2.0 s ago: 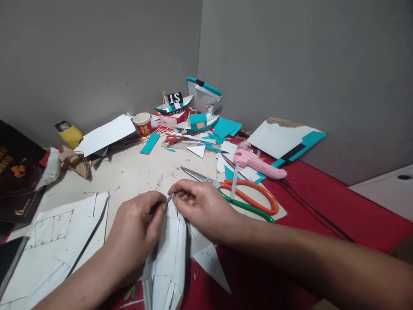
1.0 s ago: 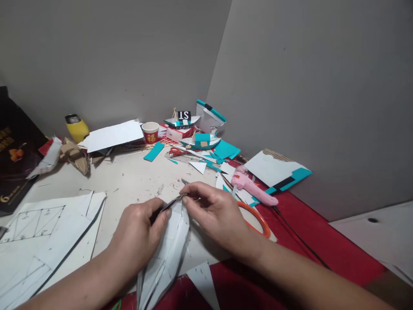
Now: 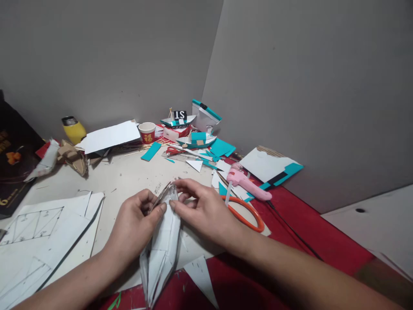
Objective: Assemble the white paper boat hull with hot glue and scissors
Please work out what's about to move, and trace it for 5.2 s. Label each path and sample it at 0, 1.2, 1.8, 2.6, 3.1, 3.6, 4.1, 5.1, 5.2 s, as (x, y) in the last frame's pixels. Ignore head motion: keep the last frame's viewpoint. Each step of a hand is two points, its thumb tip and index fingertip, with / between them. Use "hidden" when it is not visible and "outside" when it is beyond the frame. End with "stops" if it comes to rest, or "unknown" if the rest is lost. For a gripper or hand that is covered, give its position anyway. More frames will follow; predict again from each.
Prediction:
white paper boat hull: (161, 247) (167, 255) (174, 257) (171, 262) (166, 253) (174, 245) (165, 252) (150, 252) (152, 248)
pointed white paper deck panel: (163, 238) (177, 241) (184, 246) (169, 256) (162, 245) (167, 238) (158, 243) (139, 248) (140, 244)
left hand: (166, 205)/(157, 215) (162, 199)/(164, 206) (166, 203)/(168, 211) (164, 203)/(161, 218) (158, 205)/(160, 219) (158, 210)/(157, 205) (152, 210)/(153, 205) (150, 200)/(153, 211) (149, 198)/(154, 210)
right hand: (174, 201)/(172, 192) (177, 200)/(172, 210) (176, 199)/(181, 214) (173, 205)/(170, 194) (168, 215)/(167, 217) (167, 204)/(165, 199) (163, 198)/(162, 200) (163, 195)/(164, 198) (165, 193)/(166, 197)

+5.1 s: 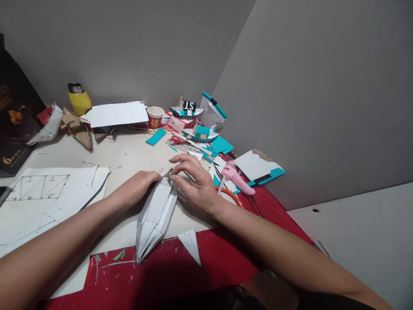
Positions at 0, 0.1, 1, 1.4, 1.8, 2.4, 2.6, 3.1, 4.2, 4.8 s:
white paper boat hull: (156, 219) (158, 216) (159, 215) (159, 215) (160, 216) (162, 217) (162, 216) (163, 213) (154, 206) (168, 205)
pointed white paper deck panel: (157, 211) (159, 208) (204, 190) (203, 200) (190, 212) (190, 212) (190, 212) (190, 212) (190, 212) (193, 195)
right hand: (173, 175)/(173, 178) (175, 174)/(176, 177) (197, 161)/(194, 161) (190, 164)/(181, 155) (170, 181)/(181, 190) (172, 180)/(180, 187) (171, 179)/(177, 186) (171, 178)/(176, 184) (203, 162)/(193, 159) (188, 173)/(193, 174)

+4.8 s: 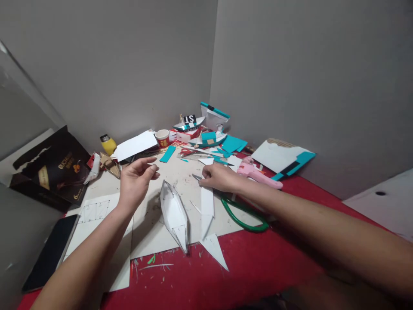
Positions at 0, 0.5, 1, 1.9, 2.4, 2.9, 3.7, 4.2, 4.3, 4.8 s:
pointed white paper deck panel: (207, 202) (209, 185) (176, 176) (136, 158) (144, 161) (141, 156) stops
scissors with orange and green handles: (229, 203) (229, 203) (229, 203) (234, 194) (264, 212) (228, 194) (213, 204) (213, 205) stops
left hand: (159, 167)/(157, 161) (170, 173)/(171, 168) (200, 168)/(202, 165) (172, 163)/(167, 163) (172, 167)/(165, 174) (169, 169)/(166, 176) (174, 170)/(173, 182) (174, 172)/(172, 179) stops
right hand: (202, 183)/(206, 183) (213, 153)/(220, 155) (222, 155)/(223, 160) (259, 209)/(248, 200) (272, 237)/(271, 233) (241, 218)/(225, 206) (210, 218)/(211, 217) (214, 221)/(213, 220) stops

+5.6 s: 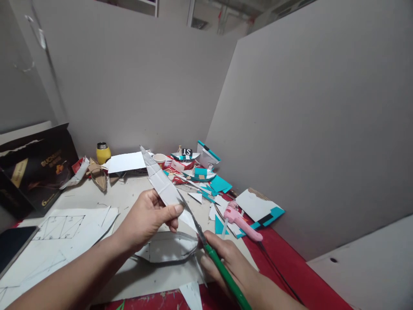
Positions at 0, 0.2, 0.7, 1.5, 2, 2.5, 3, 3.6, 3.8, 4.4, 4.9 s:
pointed white paper deck panel: (165, 189) (166, 189) (165, 189) (167, 189) (169, 194) (177, 230) (166, 244) (171, 244) (165, 242) (158, 246) (171, 245)
scissors with orange and green handles: (206, 245) (207, 246) (206, 249) (203, 196) (200, 198) stops
left hand: (184, 206)/(181, 210) (186, 207)/(182, 210) (175, 193)/(174, 194) (175, 191)/(173, 198) (181, 198)/(176, 195) (154, 226)/(150, 227) (140, 244)/(137, 250) (144, 247)/(143, 249) (136, 230)/(137, 228) (147, 241)/(148, 248) (147, 241)/(145, 250)
right hand: (198, 255)/(200, 258) (199, 257)/(199, 261) (198, 261)/(201, 266) (203, 204)/(209, 206) (193, 192)/(188, 192) (195, 220)/(192, 224) (183, 230)/(181, 235) (192, 226)/(186, 227) (184, 239)/(176, 240) (176, 246)/(170, 251) (188, 217)/(182, 211)

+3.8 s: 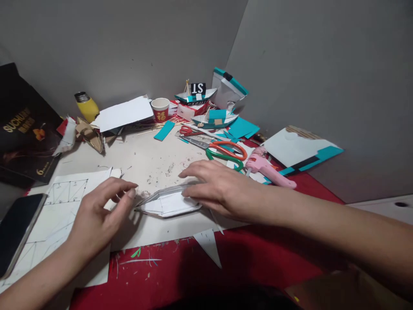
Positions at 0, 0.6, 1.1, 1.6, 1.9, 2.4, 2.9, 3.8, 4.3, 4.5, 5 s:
white paper boat hull: (170, 201) (166, 204) (180, 202) (177, 200) (162, 223) (159, 220) (154, 231) (156, 233) (154, 229) (155, 229) (157, 213)
pointed white paper deck panel: (171, 203) (164, 204) (179, 201) (178, 200) (163, 221) (159, 217) (153, 227) (156, 229) (155, 225) (157, 225) (160, 207)
left hand: (134, 195)/(137, 193) (152, 202)/(155, 207) (152, 202)/(152, 209) (152, 202)/(150, 209) (177, 199)/(181, 186) (177, 193)/(184, 190) (168, 202)/(176, 198) (163, 210)/(169, 199) (167, 206)/(176, 197) (170, 206)/(179, 194) (172, 193)/(176, 176)
right hand: (194, 198)/(184, 199) (185, 203)/(179, 208) (199, 173)/(189, 167) (206, 180)/(192, 172) (194, 186)/(180, 180) (188, 189)/(186, 191) (178, 189)/(177, 191) (176, 193)/(180, 196) (178, 187)/(181, 191) (178, 187)/(180, 191) (183, 165)/(184, 152)

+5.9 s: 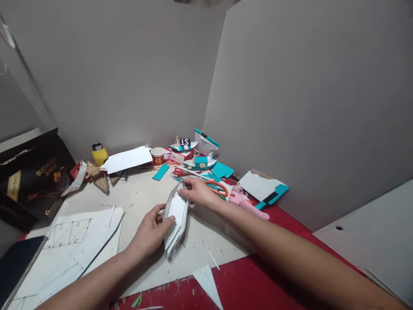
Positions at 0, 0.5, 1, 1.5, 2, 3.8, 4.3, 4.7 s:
pointed white paper deck panel: (177, 215) (177, 225) stops
white paper offcut with a slit: (97, 230) (97, 230) (97, 230) (97, 230) (97, 230) hidden (127, 195) (125, 200)
left hand: (177, 217)/(175, 211) (158, 211)/(163, 197) (174, 233)/(185, 213) (177, 247)/(174, 218) (185, 272)/(180, 235) unknown
right hand: (180, 192)/(182, 193) (183, 188)/(181, 184) (191, 229)/(183, 220) (192, 247)/(185, 248) (194, 252)/(196, 263) (253, 149)/(253, 151) (271, 179)/(275, 178) (244, 172)/(246, 169)

